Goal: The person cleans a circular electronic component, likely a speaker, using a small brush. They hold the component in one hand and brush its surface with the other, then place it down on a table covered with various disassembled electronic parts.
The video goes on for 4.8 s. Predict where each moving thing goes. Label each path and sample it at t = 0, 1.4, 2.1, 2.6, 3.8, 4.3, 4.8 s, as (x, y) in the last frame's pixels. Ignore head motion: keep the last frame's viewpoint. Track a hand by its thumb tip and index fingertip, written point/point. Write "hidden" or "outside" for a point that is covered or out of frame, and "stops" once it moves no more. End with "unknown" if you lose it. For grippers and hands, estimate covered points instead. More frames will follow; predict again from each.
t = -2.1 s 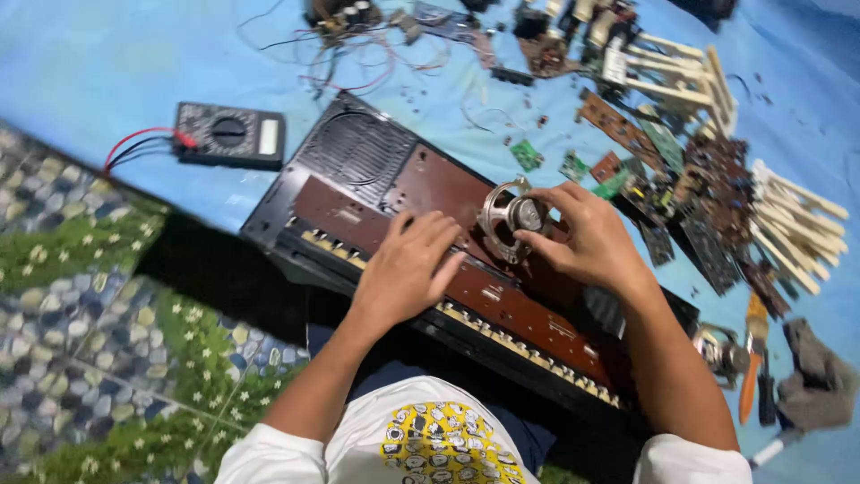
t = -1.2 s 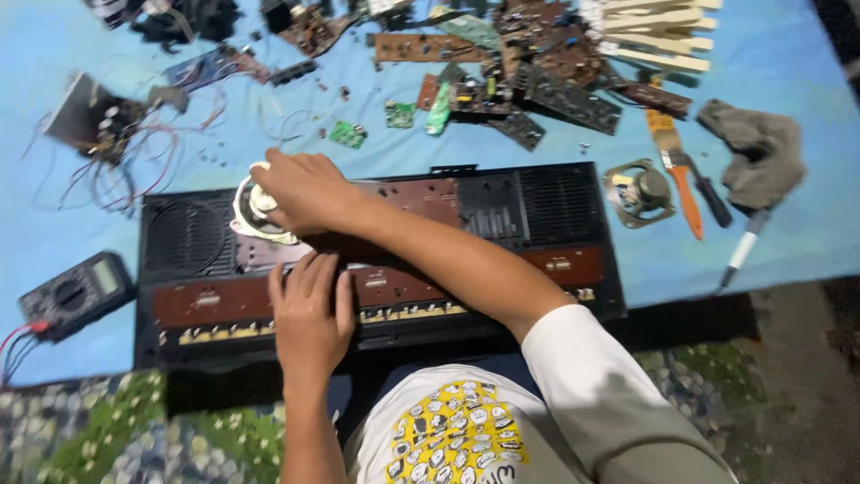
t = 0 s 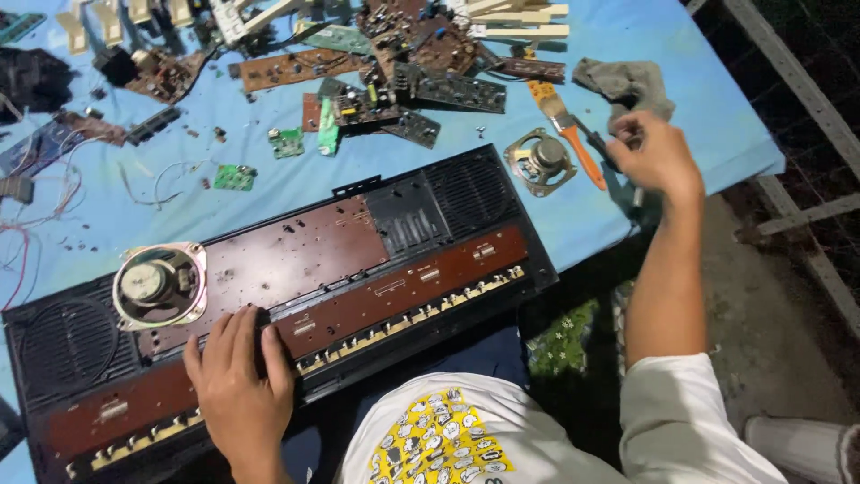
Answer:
round speaker with dull brass frame: (540, 161) (540, 161) (540, 161) (540, 161) (405, 170) (249, 96) (169, 58)
paintbrush with orange handle: (570, 132) (661, 115) (645, 118) (510, 92) (451, 173) (267, 96) (216, 52)
left hand: (268, 330)/(257, 311) (264, 332)/(253, 313) (261, 331)/(251, 314) (266, 333)/(253, 314) (248, 267)/(291, 212) outside/(181, 28) outside/(153, 89)
right hand: (612, 142)/(616, 129) (704, 103)/(697, 107) (623, 120)/(620, 123) (499, 121)/(508, 114) (426, 197)/(419, 154) (281, 129)/(231, 76) (206, 86)/(140, 17)

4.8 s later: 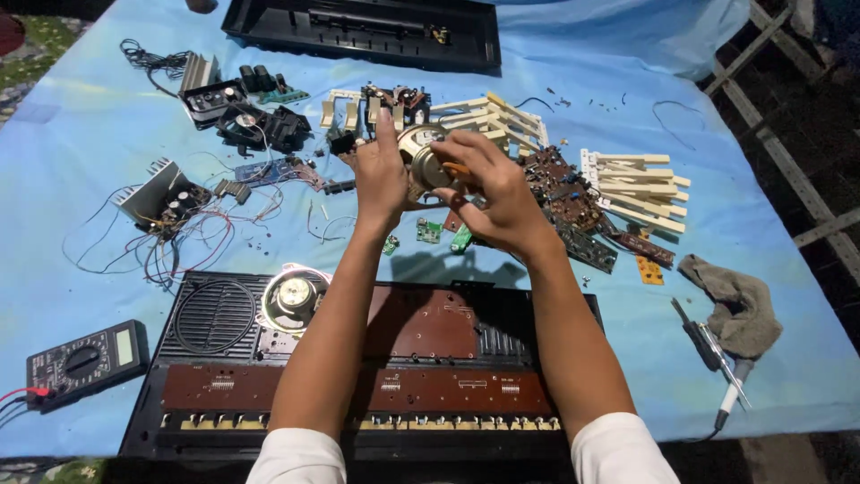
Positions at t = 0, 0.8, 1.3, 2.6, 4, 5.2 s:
round speaker with dull brass frame: (425, 163) (397, 144) (411, 151) (395, 152) (409, 150) (395, 142)
paintbrush with orange handle: (457, 169) (502, 180) (510, 176) (504, 146) (505, 143) (476, 162)
left hand: (381, 109)/(404, 176) (337, 108)/(375, 127) (351, 115)/(399, 169) (335, 120)/(385, 168) (380, 138)/(392, 132) (330, 130)/(384, 142)
right hand: (440, 186)/(434, 141) (458, 189)/(466, 157) (536, 141)/(513, 143) (498, 136)/(492, 144) (531, 126)/(518, 136) (491, 150)/(486, 156)

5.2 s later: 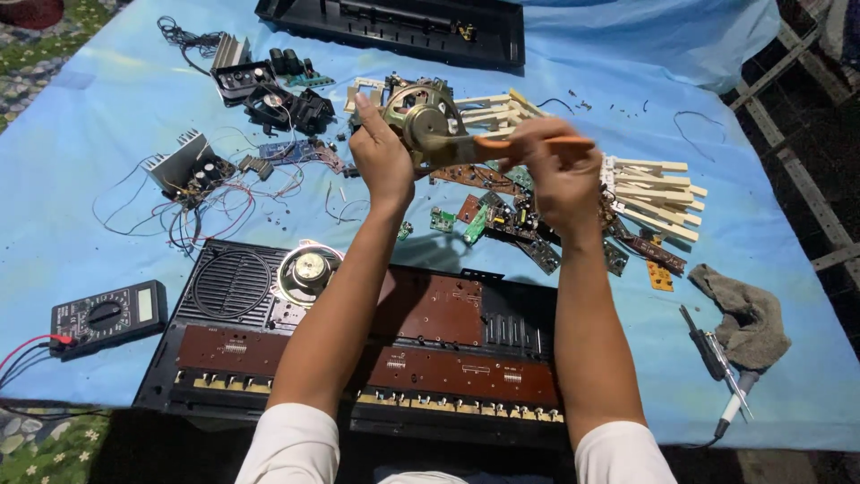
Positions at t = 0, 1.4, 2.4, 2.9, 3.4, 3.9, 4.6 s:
round speaker with dull brass frame: (421, 126) (420, 126) (418, 127) (421, 129) (425, 133) (437, 136) (463, 146)
paintbrush with orange handle: (500, 145) (500, 154) (489, 159) (543, 130) (529, 142) (560, 121) (578, 115)
left hand: (360, 109)/(410, 126) (357, 103)/(404, 136) (356, 104)/(403, 131) (361, 102)/(389, 149) (375, 99)/(397, 150) (394, 102)/(410, 151) (430, 113)/(441, 152)
right hand: (516, 134)/(510, 140) (499, 148)/(493, 151) (497, 152)/(492, 157) (538, 123)/(540, 123) (558, 129)/(546, 131) (575, 109)/(571, 115) (619, 108)/(607, 112)

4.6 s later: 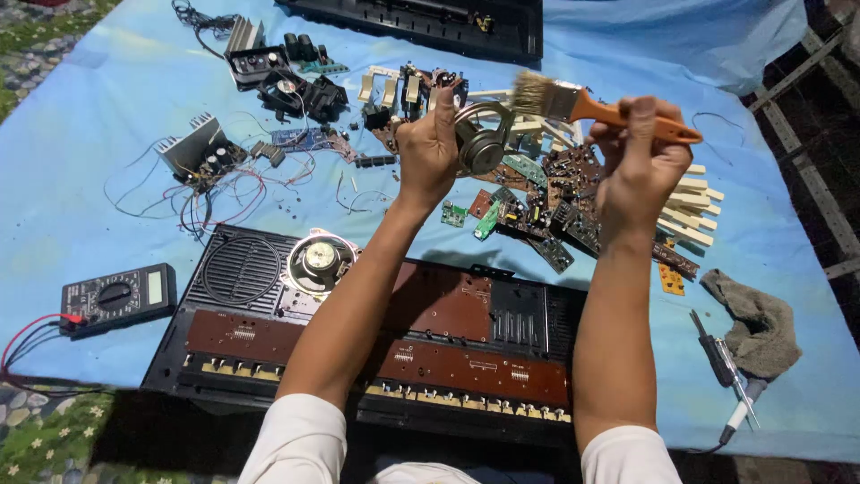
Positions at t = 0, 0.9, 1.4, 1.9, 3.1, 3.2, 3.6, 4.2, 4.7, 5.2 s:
round speaker with dull brass frame: (480, 140) (465, 137) (454, 133) (447, 136) (429, 119) (434, 126) (438, 127) (440, 122) (443, 129) (456, 140)
paintbrush with orange handle: (601, 112) (565, 114) (495, 143) (487, 139) (504, 145) (548, 128) (547, 129) (515, 155) (565, 128) (581, 125)
left hand: (449, 104)/(456, 145) (450, 111)/(463, 116) (416, 99)/(436, 145) (401, 84)/(451, 99) (381, 86)/(415, 108) (384, 89)/(417, 117) (391, 93)/(422, 115) (387, 84)/(414, 112) (395, 86)/(416, 117) (418, 89)/(424, 123)
right hand: (645, 106)/(631, 109) (578, 109)/(570, 109) (496, 163)/(488, 156) (490, 161)/(482, 153) (518, 155)/(519, 141) (553, 140)/(546, 127) (554, 140)/(543, 129) (537, 159)/(531, 148) (573, 130)/(563, 121) (611, 122)/(614, 114)

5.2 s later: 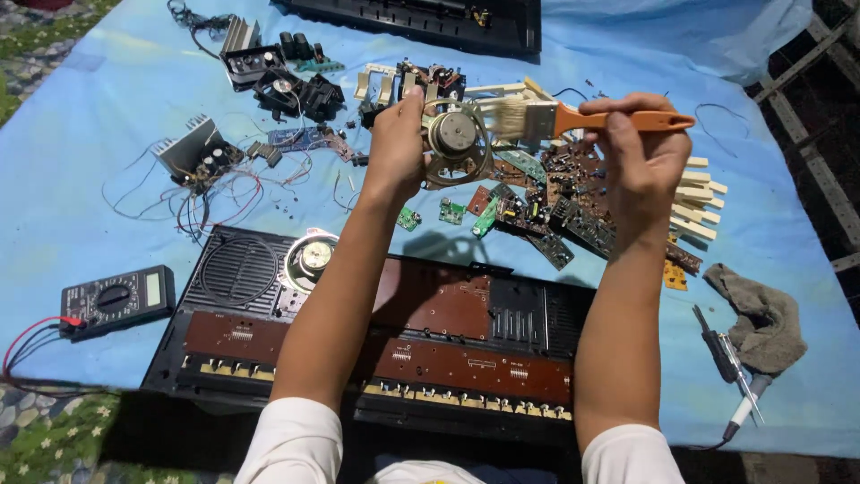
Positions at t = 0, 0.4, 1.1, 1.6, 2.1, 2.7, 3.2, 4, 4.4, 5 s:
round speaker with dull brass frame: (454, 138) (456, 144) (447, 141) (455, 138) (465, 138) (437, 119) (415, 105) (404, 100) (430, 110) (473, 132)
paintbrush with orange handle: (580, 121) (574, 125) (573, 123) (555, 124) (588, 108) (552, 134) (528, 137) (524, 126) (502, 214) (527, 173)
left hand: (415, 87)/(422, 121) (428, 86)/(423, 125) (410, 83)/(409, 133) (431, 85)/(443, 120) (430, 84)/(446, 124) (384, 74)/(403, 70) (350, 80)/(389, 101) (357, 90)/(390, 90) (385, 96)/(404, 112) (405, 64)/(495, 73)
right hand: (612, 118)/(614, 109) (606, 121)/(607, 111) (603, 118)/(604, 109) (568, 119)/(572, 112) (609, 105)/(619, 102) (558, 127)/(561, 123) (543, 139)/(544, 128) (549, 124)/(551, 114) (491, 133)/(475, 139) (517, 137)/(506, 123)

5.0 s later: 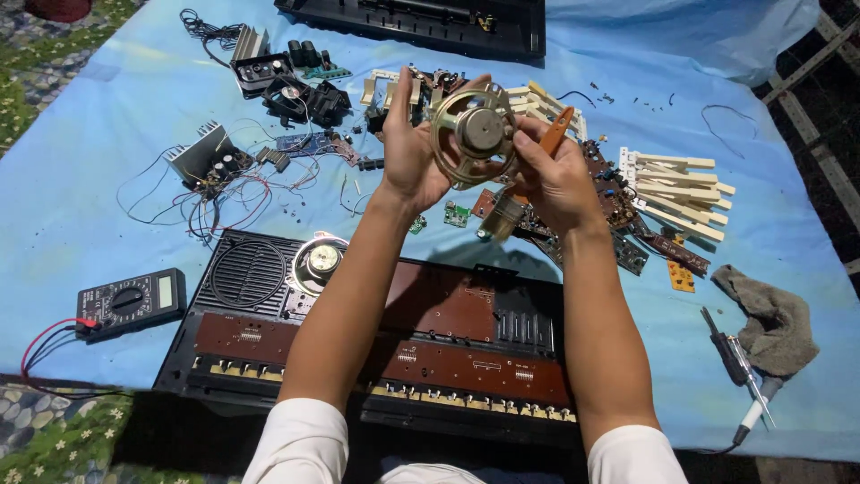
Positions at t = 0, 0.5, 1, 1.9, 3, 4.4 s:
round speaker with dull brass frame: (473, 134) (468, 141) (471, 148) (440, 138) (423, 129) (431, 132)
paintbrush with orange handle: (527, 175) (519, 173) (534, 164) (553, 144) (532, 155) (544, 150)
left hand: (405, 69)/(494, 77) (425, 85)/(493, 97) (408, 86)/(504, 111) (378, 97)/(460, 98) (361, 94)/(436, 88) (370, 92)/(450, 87)
right hand: (517, 139)/(506, 126) (491, 146)/(483, 143) (509, 134)/(499, 141) (590, 126)/(572, 137) (543, 145)/(530, 153) (553, 147)/(542, 154)

